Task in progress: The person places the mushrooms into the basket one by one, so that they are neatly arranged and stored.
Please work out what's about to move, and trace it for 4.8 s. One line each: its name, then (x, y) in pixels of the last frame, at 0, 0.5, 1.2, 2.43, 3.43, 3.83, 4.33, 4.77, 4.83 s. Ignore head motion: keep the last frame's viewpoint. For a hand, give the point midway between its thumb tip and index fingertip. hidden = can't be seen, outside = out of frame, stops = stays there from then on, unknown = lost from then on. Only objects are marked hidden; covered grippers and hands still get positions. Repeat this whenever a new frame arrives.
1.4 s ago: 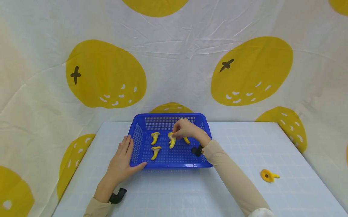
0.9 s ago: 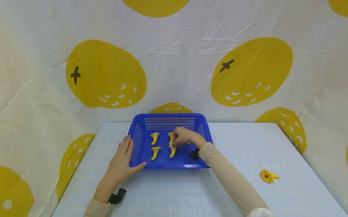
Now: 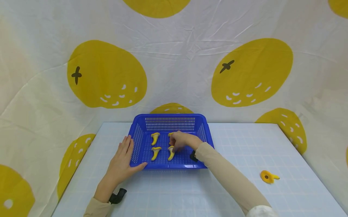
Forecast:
right hand: (171, 151) (172, 152) (172, 151) (173, 152) (173, 152) (173, 144) (179, 137) (203, 136) (207, 136)

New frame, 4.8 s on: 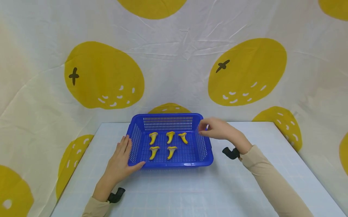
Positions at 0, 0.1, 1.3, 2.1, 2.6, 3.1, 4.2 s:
yellow chanterelle mushroom: (265, 174) (265, 174) (265, 174) (264, 175) (260, 175) (256, 173) (240, 161)
right hand: (200, 134) (204, 135) (268, 173) (265, 176) (259, 174) (254, 171) (240, 158)

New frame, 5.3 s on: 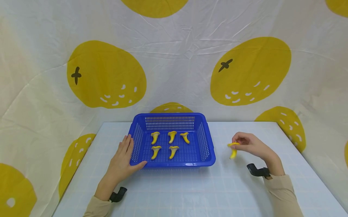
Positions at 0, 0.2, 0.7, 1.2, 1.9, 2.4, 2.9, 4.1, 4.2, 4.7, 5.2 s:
yellow chanterelle mushroom: (234, 149) (231, 146) (220, 141) (207, 139) (191, 141) (189, 145) (188, 149) stops
right hand: (233, 147) (230, 143) (219, 138) (205, 136) (190, 138) (188, 141) (187, 145) (189, 147) (189, 147) (188, 148) (185, 140)

